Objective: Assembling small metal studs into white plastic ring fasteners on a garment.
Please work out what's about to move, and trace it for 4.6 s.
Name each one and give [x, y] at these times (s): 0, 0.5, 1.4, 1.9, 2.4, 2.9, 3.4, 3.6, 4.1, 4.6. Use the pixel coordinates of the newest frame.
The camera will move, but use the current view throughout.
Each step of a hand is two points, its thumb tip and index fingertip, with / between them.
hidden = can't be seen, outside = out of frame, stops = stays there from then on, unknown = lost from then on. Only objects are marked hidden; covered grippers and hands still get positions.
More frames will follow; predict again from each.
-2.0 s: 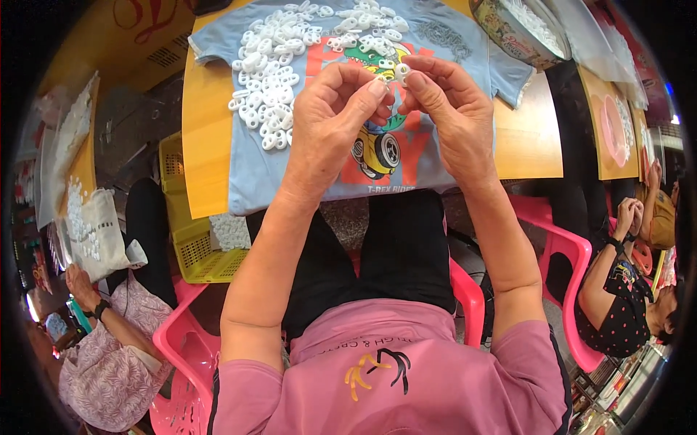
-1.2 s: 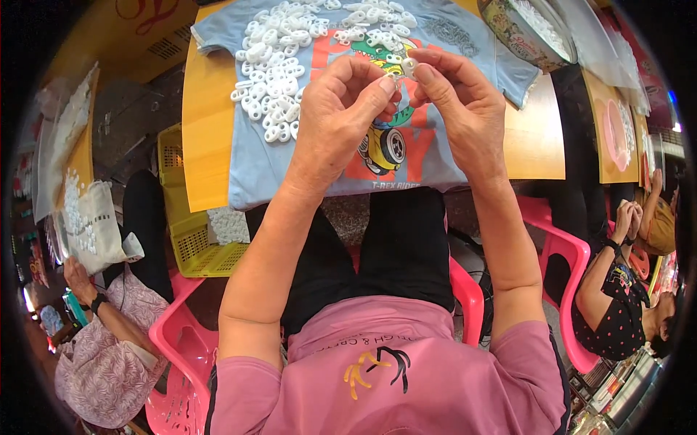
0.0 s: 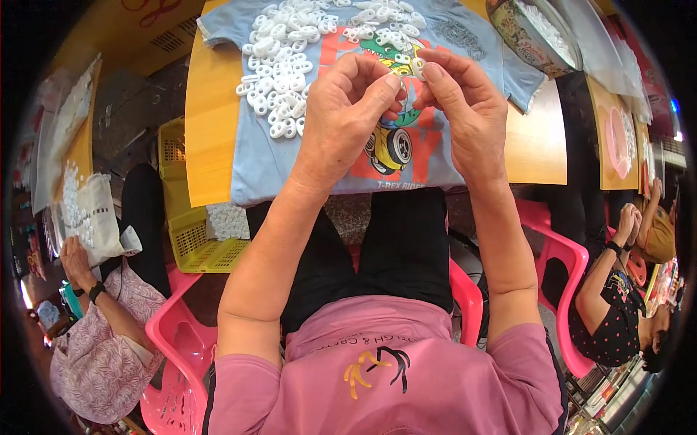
white plastic fastener half: [394, 74] [393, 74] [396, 71] [393, 76] [398, 72] [383, 124] [249, 211] [193, 240] hidden hidden
white plastic fastener half: [418, 67] [412, 66] [403, 63] [401, 70] [403, 68] [384, 120] [249, 208] [191, 238] hidden hidden
left hand: [395, 75]/[392, 80] [393, 78]/[390, 82] [396, 77]/[392, 81] [391, 79]/[388, 83] [397, 80]/[392, 77] [384, 131]/[417, 110] [241, 235]/[289, 194] [201, 243]/[201, 206] [236, 193]/[234, 167] [346, 90]/[354, 69]
right hand: [431, 71]/[421, 56] [424, 75]/[417, 59] [416, 74]/[410, 56] [414, 78]/[408, 61] [416, 74]/[408, 60] [413, 128]/[405, 65] [260, 225]/[266, 125] [263, 205]/[245, 150] [356, 32]/[360, 23] [392, 47]/[376, 41]

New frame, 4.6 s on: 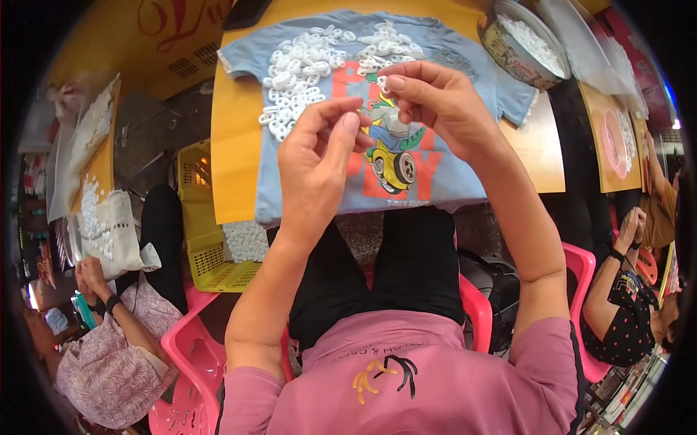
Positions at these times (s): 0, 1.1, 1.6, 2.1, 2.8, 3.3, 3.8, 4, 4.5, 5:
white plastic fastener half: [383, 83] [418, 128] [410, 125] [403, 129] [404, 128] [407, 129] [394, 114] [393, 113] [396, 116] [397, 119]
small metal spring clip: hidden hidden hidden hidden hidden hidden [434, 82] [409, 96] [403, 116] [402, 115]
left hand: [357, 120]/[363, 101] [411, 133]/[412, 120] [405, 129]/[407, 119] [400, 133]/[402, 125] [400, 132]/[401, 123] [402, 133]/[404, 124] [389, 118]/[393, 114] [388, 117]/[391, 112] [395, 123]/[397, 118] [397, 125]/[398, 120]
right hand: [394, 80]/[380, 74] [429, 139]/[424, 127] [468, 101]/[467, 95] [491, 88]/[471, 59] [483, 106]/[478, 97] [452, 89]/[451, 80] [445, 88]/[437, 72] [426, 99]/[414, 93] [414, 108]/[404, 108] [409, 114]/[406, 112]

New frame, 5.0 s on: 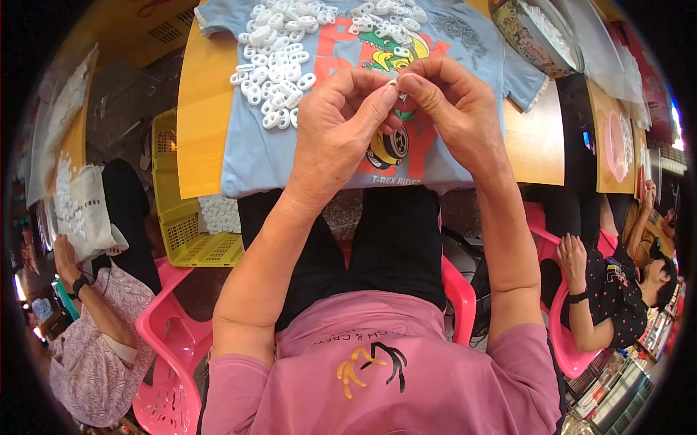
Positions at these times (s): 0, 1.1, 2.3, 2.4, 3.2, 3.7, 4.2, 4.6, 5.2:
white plastic fastener half: [393, 84] [401, 99] [403, 99] [405, 101] [403, 107] [400, 96] [393, 88] [391, 84] [389, 78]
small metal spring clip: [399, 80] [408, 102] [411, 102] [413, 106] [406, 109] [407, 99] hidden hidden hidden
left hand: [393, 90]/[394, 86] [402, 102]/[399, 105] [402, 103]/[398, 106] [405, 106]/[400, 109] [401, 114]/[399, 113] [398, 101]/[395, 104] [395, 95]/[392, 99] unknown
right hand: [408, 79]/[403, 77] [426, 104]/[429, 95] [429, 107]/[438, 98] [432, 111]/[443, 102] [415, 120]/[429, 113] [417, 107]/[431, 106] [410, 100]/[418, 101] [425, 25]/[424, 20] [434, 41]/[416, 30]

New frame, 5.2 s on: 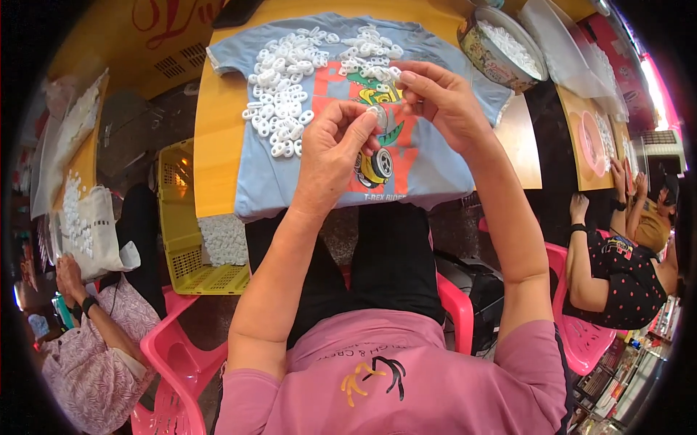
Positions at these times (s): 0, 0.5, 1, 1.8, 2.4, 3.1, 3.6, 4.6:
white plastic fastener half: [394, 73] [392, 92] [385, 99] [383, 96] [377, 103] [384, 106] [396, 100] [386, 93]
right hand: [408, 75]/[394, 67] [410, 96]/[395, 91] [399, 102]/[380, 90] [389, 105]/[384, 86] [389, 109]/[375, 93] [389, 112]/[392, 102] [403, 107]/[399, 97] [395, 103]/[394, 91]

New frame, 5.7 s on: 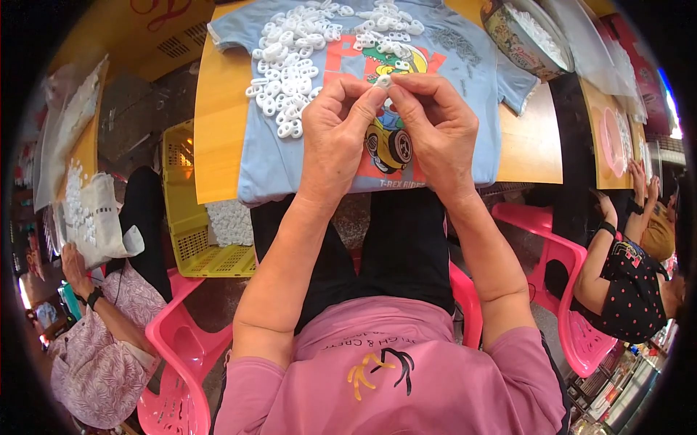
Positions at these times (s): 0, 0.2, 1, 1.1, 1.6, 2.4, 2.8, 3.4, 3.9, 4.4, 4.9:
white plastic fastener half: [380, 86] [388, 85] [230, 197] [213, 212] [174, 226] hidden hidden hidden hidden hidden hidden
white plastic fastener half: [384, 82] [390, 81] [230, 194] [213, 209] [173, 225] hidden hidden hidden hidden hidden hidden
left hand: [379, 91]/[377, 93] [387, 92]/[383, 91] [221, 219]/[273, 180] [201, 231]/[251, 194] [182, 228]/[173, 206] [351, 124]/[355, 99] [393, 114]/[392, 96] [391, 113]/[392, 104] [389, 112]/[390, 103] [388, 100]/[387, 94] [389, 99]/[388, 96]
right hand: [394, 93]/[397, 78] [403, 90]/[402, 77] [251, 198]/[256, 126] [230, 214]/[237, 138] [349, 94]/[341, 81] [382, 49]/[382, 43] [412, 100]/[406, 83] [474, 72]/[474, 66] [455, 65]/[456, 57] [414, 85]/[403, 80] [408, 87]/[400, 86]

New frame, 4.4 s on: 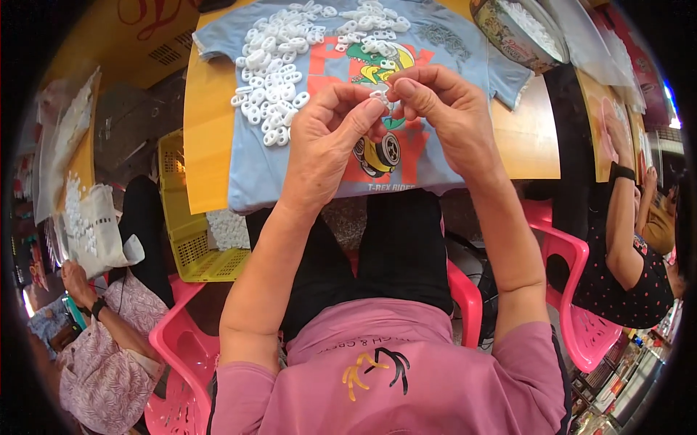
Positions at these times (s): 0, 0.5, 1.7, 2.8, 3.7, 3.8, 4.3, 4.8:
small metal spring clip: [389, 88] [386, 92] [384, 94] [386, 93] [384, 95] [381, 94] [386, 102] [381, 101]
right hand: [402, 86]/[391, 80] [396, 88]/[388, 87] [389, 91]/[390, 90] [395, 93]/[387, 90] [387, 93]/[386, 95] [386, 92]/[384, 93] [398, 99]/[402, 94] [392, 105]/[397, 98]

